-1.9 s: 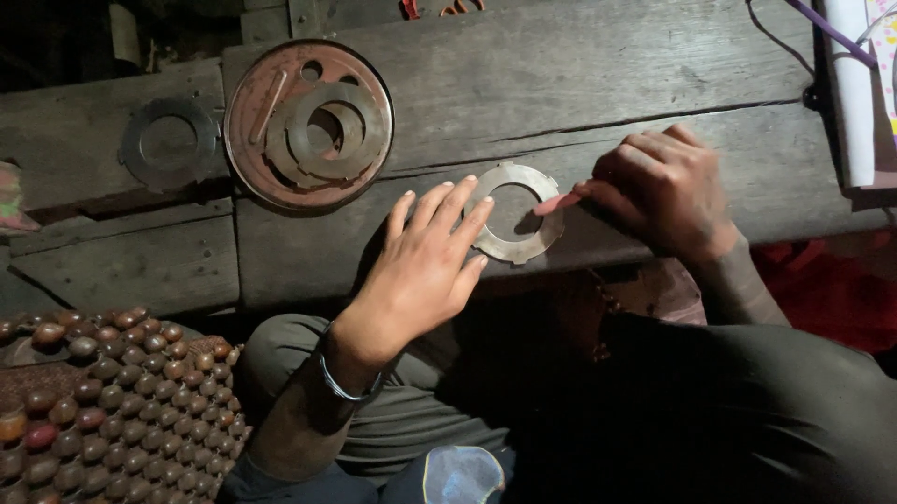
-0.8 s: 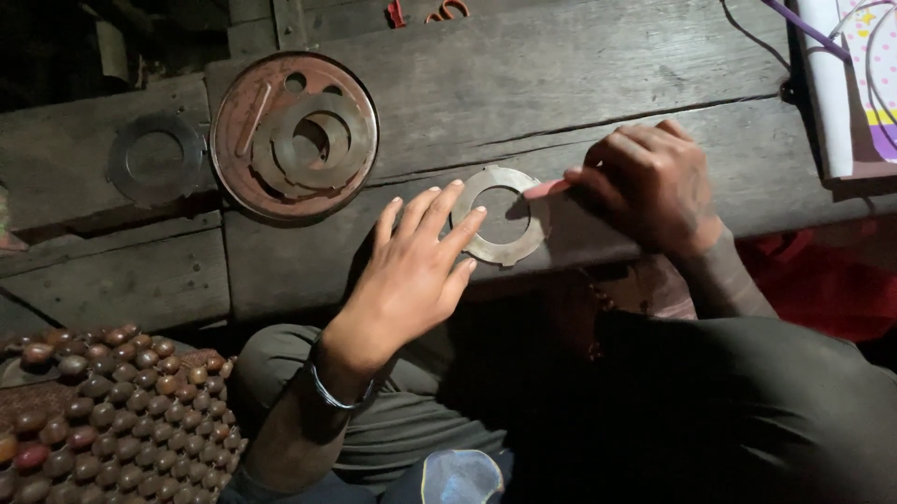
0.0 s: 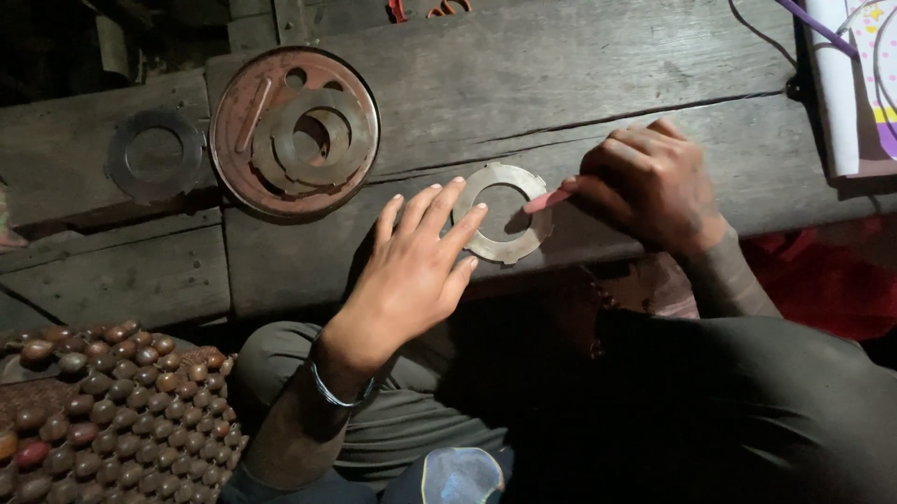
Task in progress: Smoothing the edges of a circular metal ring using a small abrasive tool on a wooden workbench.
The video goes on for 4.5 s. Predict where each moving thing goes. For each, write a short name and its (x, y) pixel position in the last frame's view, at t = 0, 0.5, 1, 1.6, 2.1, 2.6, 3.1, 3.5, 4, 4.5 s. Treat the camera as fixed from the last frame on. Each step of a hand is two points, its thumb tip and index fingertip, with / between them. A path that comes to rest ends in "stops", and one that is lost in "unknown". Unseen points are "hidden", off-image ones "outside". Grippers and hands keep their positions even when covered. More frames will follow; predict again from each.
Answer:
small pink abrasive tool: (556, 196) (556, 194) (553, 217) (553, 212) (547, 238) (547, 243) (548, 239) (553, 210) (550, 218) (549, 218)
right hand: (569, 173)/(593, 173) (570, 173)/(594, 171) (561, 189)/(591, 181) (564, 190)/(589, 179) (553, 211)/(581, 195) (555, 216)/(582, 200) (556, 211)/(583, 196) (564, 205)/(586, 188) (554, 208)/(587, 192) (555, 210)/(586, 190)

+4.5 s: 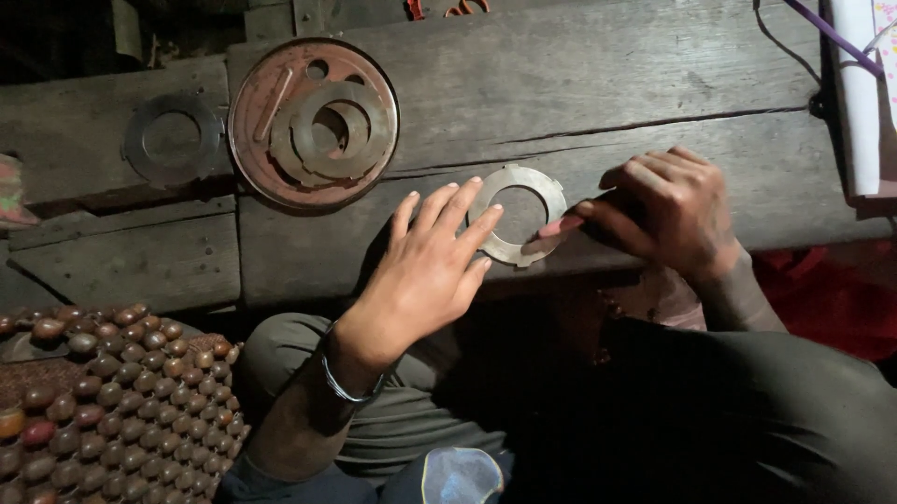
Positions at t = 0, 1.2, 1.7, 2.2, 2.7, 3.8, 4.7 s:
small pink abrasive tool: (568, 223) (568, 225) (567, 226) (566, 235) (566, 234) (564, 243) (576, 208)

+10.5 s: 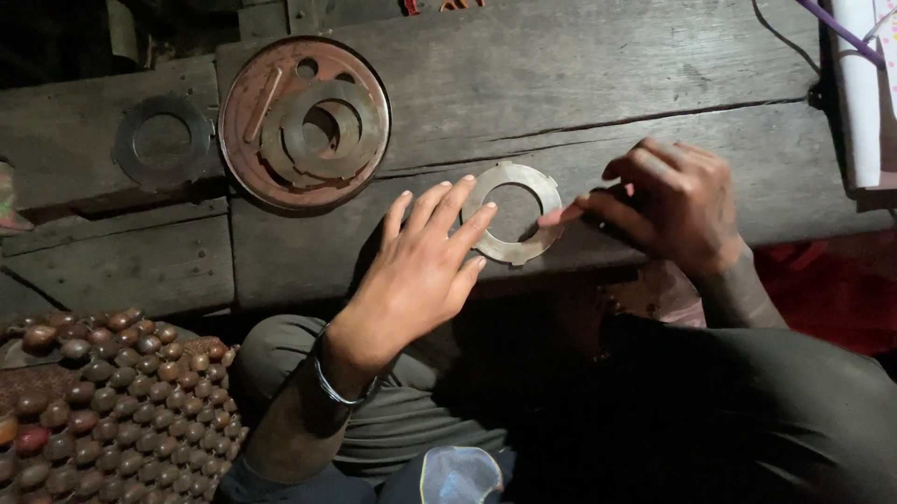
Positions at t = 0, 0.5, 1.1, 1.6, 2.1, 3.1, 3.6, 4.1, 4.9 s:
shiny silver metal ring with tabs: (512, 213) (510, 216) (513, 218) (516, 208) (510, 196) (501, 198) (505, 202) (516, 209) (517, 212)
small pink abrasive tool: (572, 211) (575, 203) (576, 203) (569, 217) (572, 207) (565, 215) (575, 203) (577, 211) (585, 194)
left hand: (480, 262)/(490, 209) (467, 251)/(486, 210) (486, 265)/(486, 215) (505, 262)/(485, 219) (509, 246)/(481, 202) (481, 256)/(478, 188) (472, 249)/(479, 186) (482, 257)/(490, 203) (485, 263)/(490, 215)
right hand: (576, 204)/(610, 184) (576, 195)/(615, 181) (578, 193)/(613, 181) (577, 195)/(609, 184) (581, 192)/(613, 183) (576, 194)/(607, 190) (597, 167)/(611, 176) (600, 171)/(615, 180) (583, 175)/(619, 179)

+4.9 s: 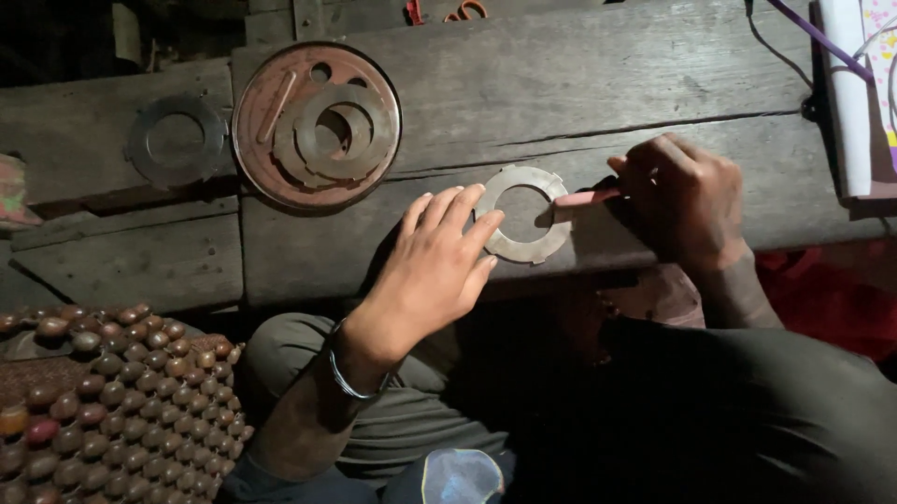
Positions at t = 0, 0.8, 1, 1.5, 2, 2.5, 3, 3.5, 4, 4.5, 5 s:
small pink abrasive tool: (589, 197) (589, 206) (580, 221) (572, 229) (575, 248) (571, 231) (571, 221) (583, 180) (587, 167) (580, 181) (574, 197)
right hand: (587, 180)/(622, 184) (599, 172)/(626, 176) (589, 182)/(618, 180) (571, 216)/(611, 186) (575, 241)/(617, 212) (570, 219)/(620, 201) (570, 211)/(621, 195) (583, 176)/(629, 180) (594, 164)/(627, 169) (599, 171)/(617, 173) (597, 179)/(613, 178)

